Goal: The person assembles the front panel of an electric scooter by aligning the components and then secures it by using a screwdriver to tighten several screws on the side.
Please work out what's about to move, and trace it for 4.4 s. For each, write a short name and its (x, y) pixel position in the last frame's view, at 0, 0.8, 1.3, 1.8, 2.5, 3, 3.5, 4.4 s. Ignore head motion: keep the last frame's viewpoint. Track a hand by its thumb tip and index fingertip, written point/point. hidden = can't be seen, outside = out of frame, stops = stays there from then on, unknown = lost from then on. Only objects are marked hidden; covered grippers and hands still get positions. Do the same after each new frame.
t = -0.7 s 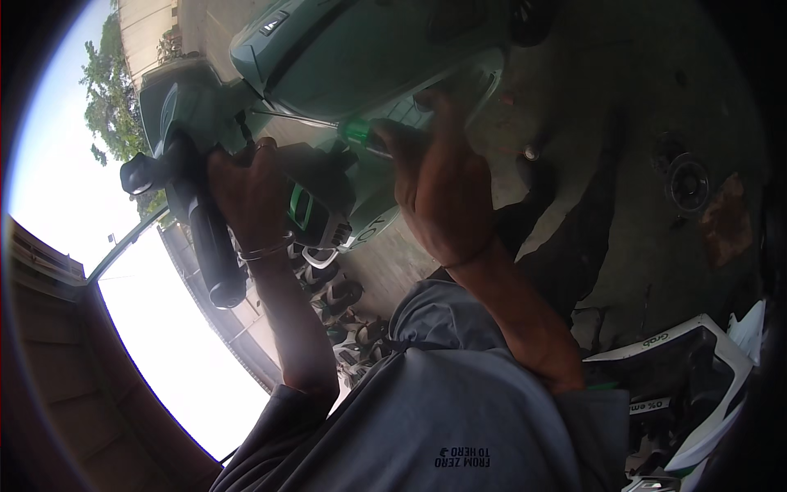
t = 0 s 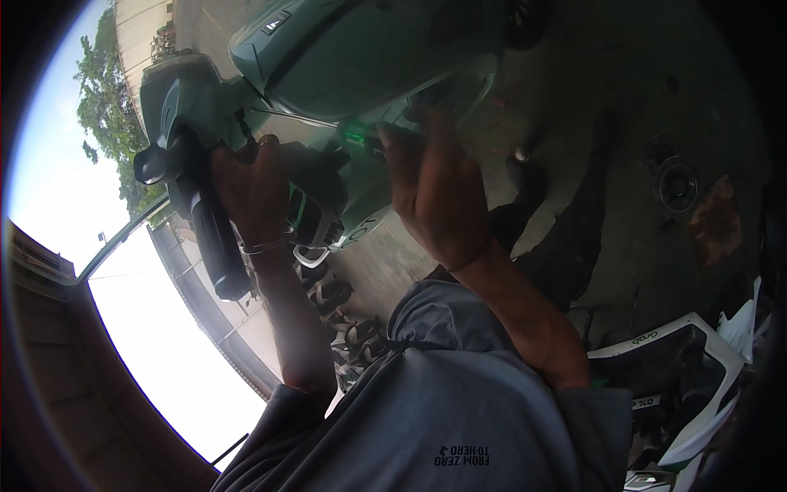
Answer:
green-handled screwdriver: (343, 129) (327, 141) (337, 141) (340, 141) (327, 142) (329, 141) (328, 151) (322, 135)
left hand: (271, 151)/(256, 142) (277, 149)/(255, 149) (277, 157)/(273, 146) (289, 165)/(284, 162) (281, 153)/(271, 164) (288, 146)/(270, 158) (287, 146)/(271, 160) (283, 151)/(273, 163)
right hand: (381, 150)/(406, 124) (364, 166)/(374, 150) (371, 149)/(387, 158) (377, 140)/(378, 169) (348, 156)/(358, 139) (361, 173)/(359, 133) (344, 169)/(344, 154) (319, 145)/(332, 158)

